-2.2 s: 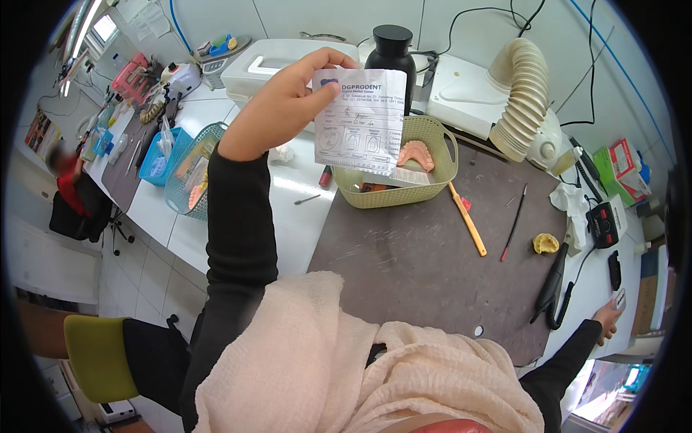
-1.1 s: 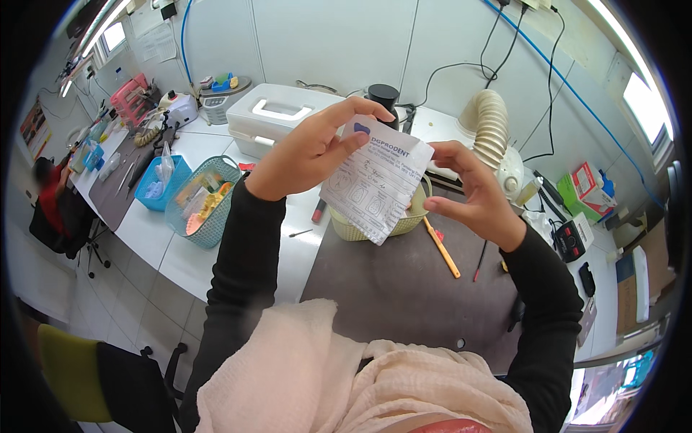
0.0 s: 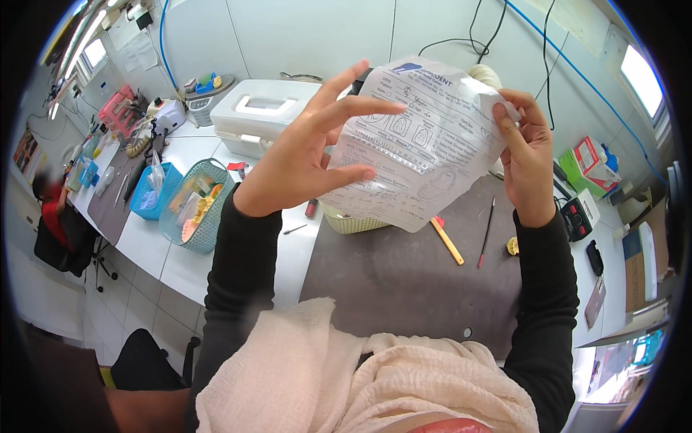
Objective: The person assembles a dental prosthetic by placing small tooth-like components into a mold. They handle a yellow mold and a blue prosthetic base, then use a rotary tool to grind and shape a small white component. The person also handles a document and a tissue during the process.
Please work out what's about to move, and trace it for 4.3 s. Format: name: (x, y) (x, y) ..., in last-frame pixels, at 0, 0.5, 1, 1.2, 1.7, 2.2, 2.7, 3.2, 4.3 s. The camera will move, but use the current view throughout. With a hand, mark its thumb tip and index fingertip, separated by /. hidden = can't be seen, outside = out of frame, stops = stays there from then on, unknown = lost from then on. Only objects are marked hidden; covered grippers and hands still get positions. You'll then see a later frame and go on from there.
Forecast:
white paper order form: (416, 143) (406, 122) (374, 158) (373, 158) (367, 165) stops
yellow dental mold: (512, 247) (512, 247) (512, 247) (512, 247) (512, 247) (512, 247) (512, 247) (503, 240) (417, 283)
left hand: (377, 178)/(395, 111) (371, 157)/(382, 100) (333, 180)/(336, 144) (327, 183)/(331, 155) (334, 191)/(329, 169) (323, 179)/(315, 186) (325, 205)/(305, 174) (407, 277)/(425, 254) (407, 278)/(407, 270)
right hand: (497, 109)/(492, 95) (458, 142)/(488, 99) (416, 164)/(430, 123) (416, 163)/(418, 144) (404, 193)/(406, 181) (522, 167)/(523, 174) (526, 260)/(530, 236) (500, 254)/(508, 236) (412, 288)/(417, 263)

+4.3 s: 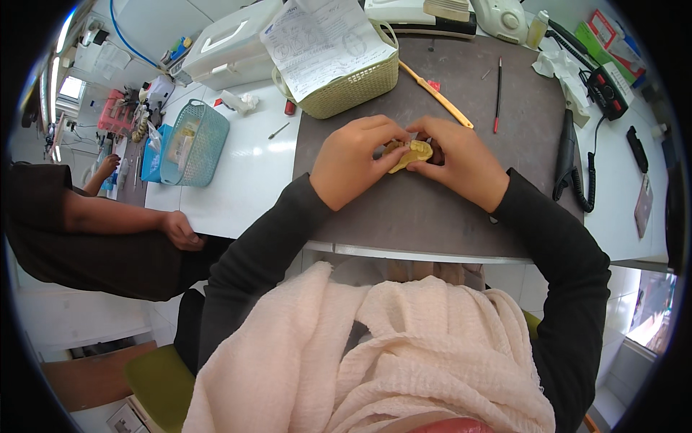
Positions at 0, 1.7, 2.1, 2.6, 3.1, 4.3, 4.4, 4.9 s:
white paper order form: (324, 41) (230, 34) (220, 26) (260, 18) (325, 35) (618, 168) stops
smartphone: (643, 207) (643, 207) (643, 207) (643, 207) (643, 207) (642, 191) (645, 194) (669, 226)
yellow dental mold: (413, 155) (388, 51) (320, 73) stops
left hand: (403, 153)/(401, 143) (224, 53)/(189, 46) (222, 54)/(182, 47) (231, 55)/(187, 43) (311, 84)/(249, 25) (385, 161)/(402, 140) (385, 163)/(401, 142) (390, 167)/(405, 145)
right hand: (415, 166)/(412, 134) (410, 70)/(410, 38) (340, 73)/(332, 46) (344, 38)/(342, 19) (403, 61)/(367, 10) (635, 186)/(647, 200) (636, 186)/(646, 199) unknown

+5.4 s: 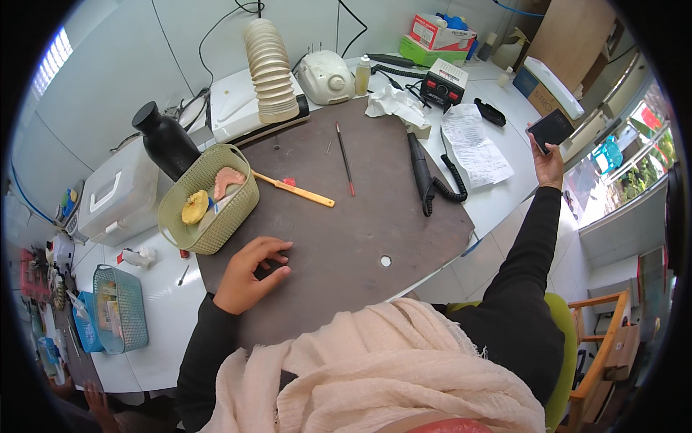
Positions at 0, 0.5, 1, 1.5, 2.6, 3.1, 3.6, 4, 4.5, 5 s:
smartphone: (550, 130) (551, 125) (540, 127) (539, 135) (563, 141) (570, 141) (573, 141) (571, 140) (564, 120) hidden
right hand: (546, 143)/(545, 125) (573, 134)/(547, 120) (553, 144)/(539, 128) (556, 161)/(538, 131) (581, 173)/(558, 135) (586, 175)/(567, 138) (586, 173)/(569, 137) (590, 174)/(569, 137) (581, 138)/(559, 118) (489, 96)/(481, 89)

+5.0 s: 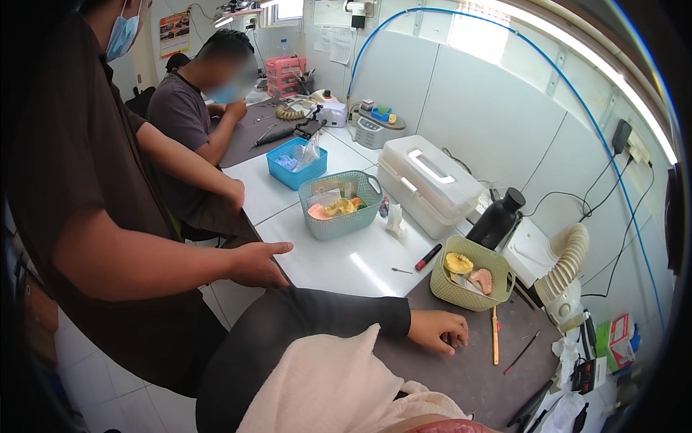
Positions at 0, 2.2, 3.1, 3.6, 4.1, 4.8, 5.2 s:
white paper order form: (562, 415) (583, 382) (504, 362) (495, 384) (486, 388) (492, 384) (489, 368)
left hand: (450, 354)/(462, 346) (460, 357)/(481, 336) (484, 354)/(493, 349) (475, 397)/(484, 379) (471, 387)/(505, 379) (480, 356)/(498, 344) (481, 369)/(492, 351)
right hand: (596, 406)/(597, 398) (583, 393)/(608, 380) (521, 384)/(532, 380) (468, 414)/(488, 392) (486, 394)/(513, 378) (500, 398)/(513, 393) (483, 406)/(496, 381)

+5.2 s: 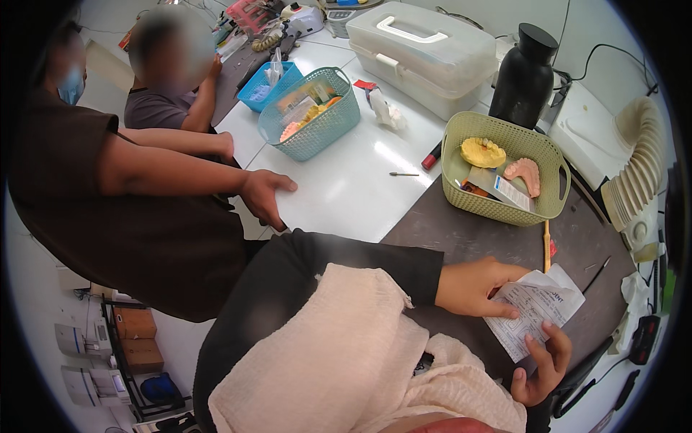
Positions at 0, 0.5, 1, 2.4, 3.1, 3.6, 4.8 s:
white paper order form: (534, 312) (520, 335) (521, 340) (521, 193) (515, 193) (502, 185) (502, 185)
left hand: (514, 322)/(537, 291) (494, 338)/(518, 323) (493, 337)/(514, 328) (514, 233)/(511, 174) (507, 222)/(503, 186) (459, 352)/(505, 348) (412, 254)/(418, 257)
right hand: (516, 368)/(536, 337) (500, 352)/(511, 332) (493, 361)/(503, 339) (504, 344)/(506, 328) (506, 346)/(506, 331) (492, 348)/(503, 311) (486, 353)/(503, 309)

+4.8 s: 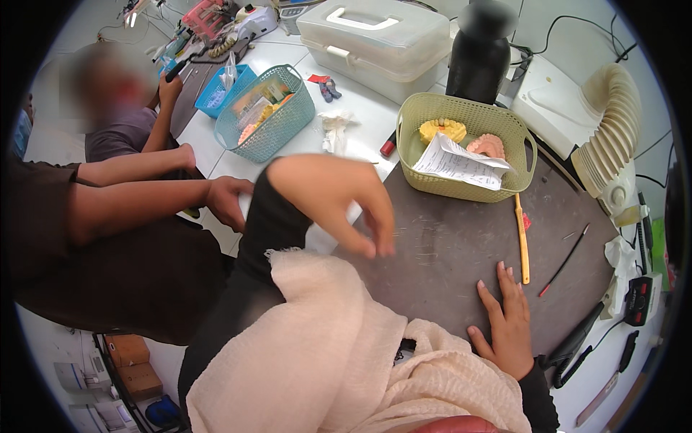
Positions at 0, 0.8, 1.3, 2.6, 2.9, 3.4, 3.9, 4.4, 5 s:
blue dental model with white crown: (333, 89) hidden hidden (452, 196) (469, 270) stops
left hand: (374, 245)/(382, 247) (342, 90)/(330, 83) (343, 88)/(334, 82) (439, 201)/(447, 181) (458, 270)/(472, 259) (457, 271)/(471, 258) (460, 270)/(472, 258) (460, 271)/(471, 257) (460, 270)/(477, 254)

